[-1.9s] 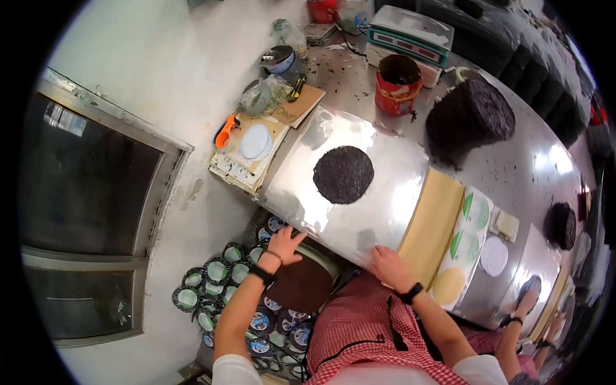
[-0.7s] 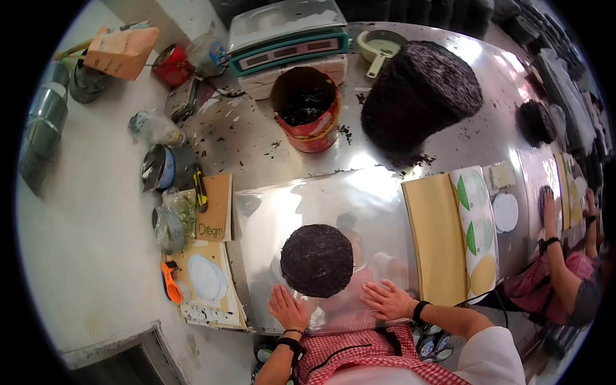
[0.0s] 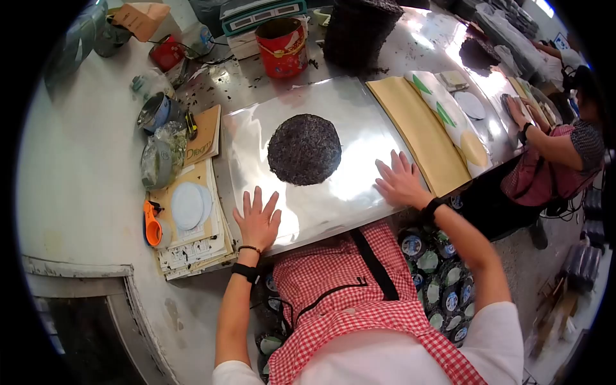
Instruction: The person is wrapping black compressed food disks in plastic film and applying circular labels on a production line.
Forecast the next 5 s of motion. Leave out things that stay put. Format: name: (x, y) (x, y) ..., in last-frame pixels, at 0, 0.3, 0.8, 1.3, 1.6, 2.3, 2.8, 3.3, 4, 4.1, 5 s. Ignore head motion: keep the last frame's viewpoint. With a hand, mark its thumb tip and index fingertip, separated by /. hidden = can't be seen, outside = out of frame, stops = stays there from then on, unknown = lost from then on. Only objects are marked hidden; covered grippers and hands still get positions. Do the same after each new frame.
black compressed food disk: (304, 149) (304, 149) (300, 153) (301, 145) (306, 151) (305, 160) (303, 155) (303, 161) (306, 162) (306, 162) (309, 170)
clear plastic film sheet: (313, 162) (313, 162) (313, 162) (310, 166) (313, 152) (315, 155) (306, 149) (301, 152) (307, 166) (309, 168) (306, 178)
left hand: (277, 209)/(273, 190) (277, 220)/(274, 200) (279, 233)/(281, 216) (276, 218)/(273, 217) (279, 165)/(275, 167) (311, 178)/(294, 161) (302, 161)/(296, 152) (300, 162)/(292, 152) (304, 162)/(285, 140) (303, 149)/(275, 127) (318, 166)/(320, 149)
right hand: (377, 186)/(377, 161) (377, 187)/(378, 164) (309, 180)/(303, 158) (317, 186)/(307, 169) (325, 198)/(323, 184) (334, 182)/(336, 165) (308, 162)/(314, 149) (302, 167)/(302, 144) (309, 165)/(301, 146) (311, 168)/(302, 149) (326, 200)/(322, 168)

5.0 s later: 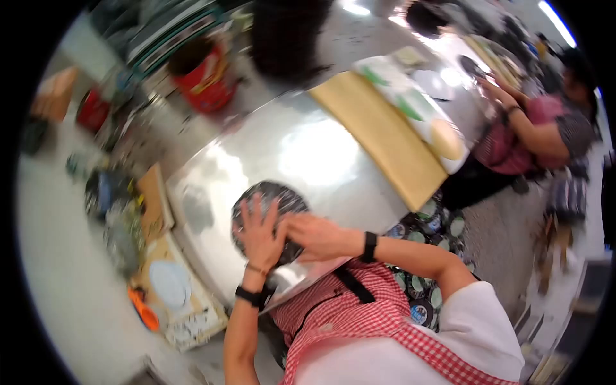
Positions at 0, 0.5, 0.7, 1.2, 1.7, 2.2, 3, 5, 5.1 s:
round green sticker label: (414, 104) (417, 103) (417, 101) (448, 88) (284, 193) (262, 229) (266, 225) hidden hidden
left hand: (278, 218)/(275, 198) (275, 220)/(274, 203) (273, 220)/(273, 202) (273, 220)/(271, 202) (272, 220)/(256, 202) (277, 225)/(265, 210) (255, 231)/(243, 212) (179, 290)/(174, 290) (177, 289)/(174, 289)
right hand: (299, 255)/(283, 225) (409, 112)/(411, 109) (410, 113)/(418, 109) (465, 87)/(467, 92) (316, 214)/(294, 206) (280, 235)/(266, 220) (264, 255)/(246, 227) outside outside

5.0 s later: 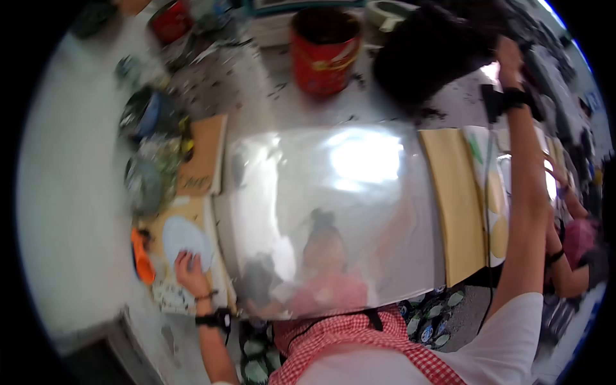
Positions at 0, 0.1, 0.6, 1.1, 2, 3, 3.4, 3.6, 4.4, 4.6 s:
black compressed food disk: (472, 27) (518, 32) (485, 163) (438, 211) (330, 230) stops
round blue and white paper label: (185, 244) (183, 242) (154, 265) (331, 229) hidden hidden hidden hidden hidden hidden
clear plastic film sheet: (327, 219) (327, 219) (327, 219) (327, 219) (333, 220) (332, 197) (328, 197) (326, 202) (327, 209) (326, 217)
left hand: (196, 254)/(190, 252) (194, 253)/(191, 252) (140, 266)/(144, 262) (337, 263)/(326, 235) (284, 296)/(284, 293) (329, 245)/(318, 223) (329, 233)/(324, 223) (324, 230)/(319, 219) (331, 234)/(320, 208) (337, 232)/(329, 197)
right hand: (496, 35)/(498, 35) (534, 55)/(532, 63) (514, 189)/(504, 180) (447, 241)/(450, 224) (335, 271)/(328, 251) (329, 243)/(330, 223) (331, 238)/(336, 224) (331, 235)/(335, 216) (330, 226)/(327, 198) (333, 230)/(329, 209)

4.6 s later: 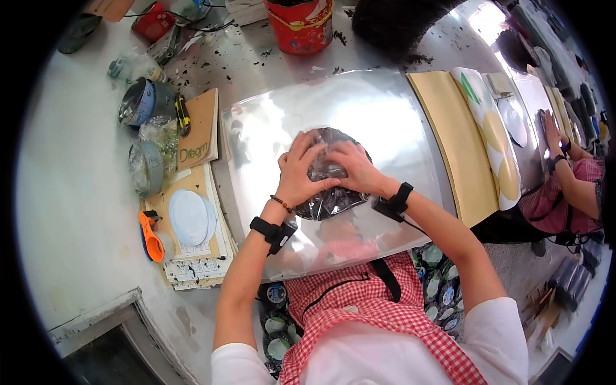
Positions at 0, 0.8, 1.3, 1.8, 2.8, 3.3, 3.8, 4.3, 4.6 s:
round green sticker label: (473, 89) (473, 89) (480, 90) (480, 91) (482, 87) (480, 90) (538, 104) (554, 158) (375, 153)
black compressed food disk: (327, 174) (331, 174) (334, 181) (337, 188) (340, 186) (340, 187) (334, 186) (333, 182) (329, 183)
clear plastic film sheet: (327, 172) (320, 173) (313, 186) (313, 193) (317, 193) (316, 192) (318, 187) (320, 179) (324, 179)
torn yellow backing paper strip: hidden hidden hidden hidden hidden hidden (527, 105) (546, 158) (396, 118)
left hand: (335, 179)/(323, 143) (340, 172)/(343, 153) (337, 173)/(338, 160) (338, 182)/(340, 166) (340, 181)/(342, 164) (341, 181)/(342, 164) (339, 180)/(326, 151) (338, 176)/(330, 151) (336, 177)/(326, 155)
right hand: (332, 178)/(325, 157) (342, 228)/(347, 178) (469, 96)/(470, 95) (476, 84)/(474, 96) (472, 94)/(475, 98) (461, 89)/(470, 90) (552, 115)/(549, 116) (560, 172)/(555, 164) (394, 187)/(382, 169)

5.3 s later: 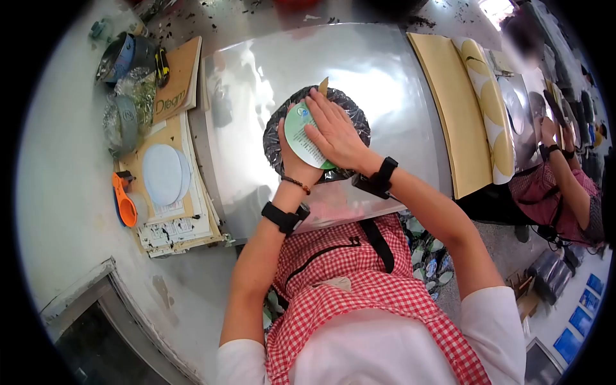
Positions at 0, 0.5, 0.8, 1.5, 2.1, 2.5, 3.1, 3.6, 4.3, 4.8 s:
round green sticker label: (314, 134) (318, 134) (323, 130) (324, 141) (235, 291) hidden hidden hidden hidden hidden
black compressed food disk: (317, 134) (318, 135) (319, 134) (321, 144) (235, 291) hidden hidden hidden hidden hidden
clear plastic film sheet: (317, 134) (318, 135) (319, 134) (321, 144) (235, 291) hidden hidden hidden hidden hidden
torn yellow backing paper strip: (323, 87) (323, 88) (323, 88) (386, 76) (455, 140) hidden hidden hidden hidden hidden
round blue and white paper label: hidden hidden hidden hidden (161, 174) (162, 167) (137, 186) (168, 138) (307, 125) (307, 125)
left hand: (330, 136)/(313, 104) (290, 149)/(289, 126) (319, 134)/(307, 105) (345, 147)/(342, 118) (236, 294)/(245, 282) (169, 172)/(163, 170) (128, 182)/(130, 182) (158, 136)/(159, 130) (288, 273)/(285, 258) unknown
right hand: (308, 128)/(311, 98) (291, 139)/(288, 111) (295, 148)/(287, 116) (387, 75)/(386, 75) (456, 124)/(461, 130) (477, 122)/(482, 125) outside unknown

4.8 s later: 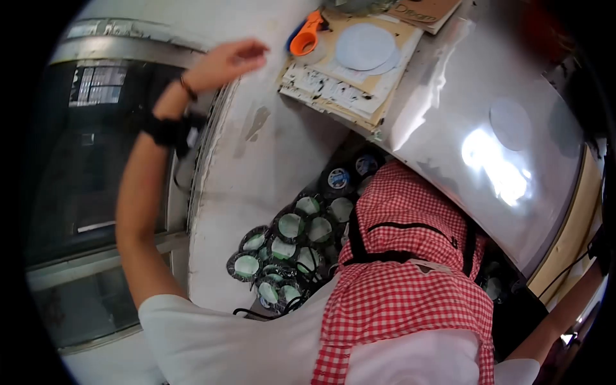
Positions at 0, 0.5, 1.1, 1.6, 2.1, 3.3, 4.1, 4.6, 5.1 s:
black compressed food disk: hidden (599, 170) (525, 123) (522, 122) (528, 136) (528, 131) stops
clear plastic film sheet: (496, 140) (496, 140) (496, 140) (496, 140) (496, 140) (512, 130) (508, 124) (503, 123) (500, 133)

